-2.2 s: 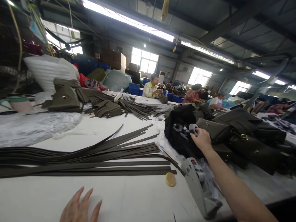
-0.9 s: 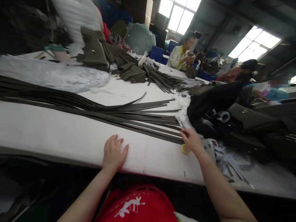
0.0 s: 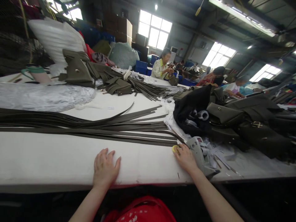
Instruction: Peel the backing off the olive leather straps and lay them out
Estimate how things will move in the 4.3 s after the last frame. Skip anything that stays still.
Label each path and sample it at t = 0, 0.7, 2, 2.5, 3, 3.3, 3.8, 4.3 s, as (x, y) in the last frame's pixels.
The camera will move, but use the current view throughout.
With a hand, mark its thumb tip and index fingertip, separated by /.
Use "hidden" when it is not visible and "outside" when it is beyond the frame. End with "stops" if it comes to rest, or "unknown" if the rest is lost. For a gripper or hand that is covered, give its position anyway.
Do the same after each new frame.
translucent white plastic sleeve: hidden (169, 121) (146, 177) outside outside (132, 197) (141, 195) (141, 187)
left hand: (118, 157)/(113, 152) (116, 157)/(112, 152) (123, 183)/(130, 176) unknown
right hand: (176, 151)/(176, 148) (171, 123)/(170, 125) outside (152, 180)/(147, 181) (145, 189)/(148, 188) (140, 204)/(141, 200) (152, 187)/(154, 188) (146, 186)/(148, 187)

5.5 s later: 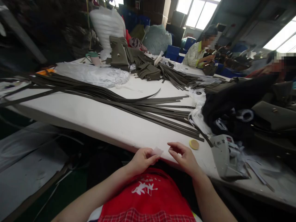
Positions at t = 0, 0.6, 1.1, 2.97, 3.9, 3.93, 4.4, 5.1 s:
translucent white plastic sleeve: (157, 152) (158, 154) (157, 154) hidden (139, 141) (139, 145) (112, 161) (121, 152)
translucent white plastic sleeve: hidden hidden hidden (196, 98) (177, 116) (176, 118) (117, 136) (122, 139)
right hand: (171, 150)/(169, 144) (159, 154)/(164, 158) (161, 144)/(165, 144) (193, 102)/(195, 101) (140, 125)/(141, 127) (137, 132)/(138, 133) (135, 165)/(132, 139) (139, 164)/(135, 163)

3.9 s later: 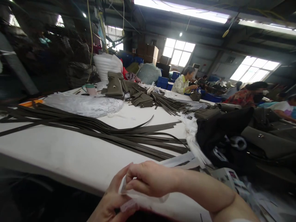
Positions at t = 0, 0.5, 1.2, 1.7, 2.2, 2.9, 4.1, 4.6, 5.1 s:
translucent white plastic sleeve: (129, 205) outside outside outside outside outside outside outside outside
translucent white plastic sleeve: (173, 162) (98, 200) (106, 196) (131, 215) (149, 199) (136, 216) (158, 200) (160, 206) (156, 221)
left hand: (135, 206)/(134, 213) (73, 215)/outside (108, 208)/(111, 210) (123, 219)/outside (115, 213)/outside outside (152, 213)/(159, 217) outside outside
right hand: (126, 190)/(128, 189) outside/(119, 197) outside outside (178, 215)/(175, 199) (152, 220)/outside (199, 194)/(197, 191) (182, 188)/(179, 184) (155, 221)/outside

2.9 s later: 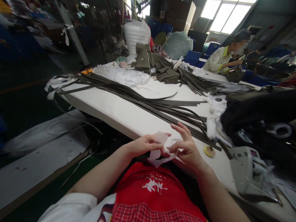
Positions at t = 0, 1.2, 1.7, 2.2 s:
translucent white plastic sleeve: (154, 157) (169, 150) (171, 153) (168, 160)
translucent white plastic sleeve: (162, 141) (176, 141) (178, 144) (174, 149)
left hand: (163, 149)/(164, 156) (172, 145)/(175, 150) (172, 150)/(177, 154) (173, 156)/(178, 161)
right hand: (172, 147)/(171, 152) (208, 156)/(207, 154) (196, 143)/(193, 142) (173, 149)/(179, 154)

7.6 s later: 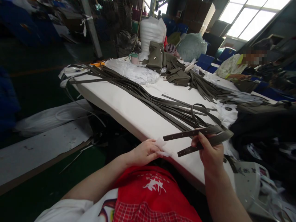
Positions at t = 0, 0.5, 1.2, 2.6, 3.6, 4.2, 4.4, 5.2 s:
translucent white plastic sleeve: (164, 154) (164, 154) (166, 155) (170, 158) (152, 159) (152, 159) (152, 160) (149, 168)
translucent white plastic sleeve: (160, 144) (161, 144) (164, 144) (166, 150) (164, 143) (164, 144) (166, 147) (171, 146)
pair of olive leather straps: (203, 135) (204, 135) (207, 136) (183, 137) (206, 139) (207, 141) (207, 142) (191, 136)
left hand: (163, 154)/(164, 161) (164, 155)/(164, 162) (165, 156)/(164, 162) (169, 157)/(167, 167) (168, 153)/(165, 157) (169, 153)/(167, 157) (170, 157)/(168, 161) (174, 148)/(174, 157)
right hand: (199, 134)/(197, 131) (198, 134)/(197, 133) (201, 134)/(199, 131) (171, 147)/(170, 148) (279, 143)/(233, 140) (276, 141)/(232, 141) (265, 138)/(226, 140) (190, 133)/(179, 140)

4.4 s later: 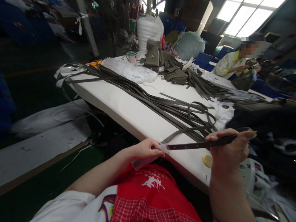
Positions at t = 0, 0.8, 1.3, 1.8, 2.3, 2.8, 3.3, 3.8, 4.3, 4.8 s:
translucent white plastic sleeve: (148, 158) (145, 165) (164, 144) hidden hidden hidden hidden hidden hidden hidden
pair of olive leather straps: (201, 138) (187, 133) (182, 131) (187, 130) (195, 129) (186, 130) (185, 130) (185, 130) (189, 124) (205, 118)
left hand: (165, 154)/(164, 158) (170, 145)/(170, 155) (166, 148)/(166, 135) (167, 137)/(166, 146) (169, 136)/(167, 144) (171, 133)/(167, 142) (169, 134)/(166, 144) (171, 134)/(170, 146) (175, 130)/(175, 142) (186, 125)/(184, 139)
right hand: (256, 133)/(220, 136) (186, 130)/(175, 137) (174, 138)/(170, 138) (170, 133)/(163, 131) (183, 123)/(171, 126) (179, 123)/(169, 128) (176, 125)/(165, 128) (174, 127)/(162, 130) (179, 123)/(167, 128) (222, 98)/(205, 113)

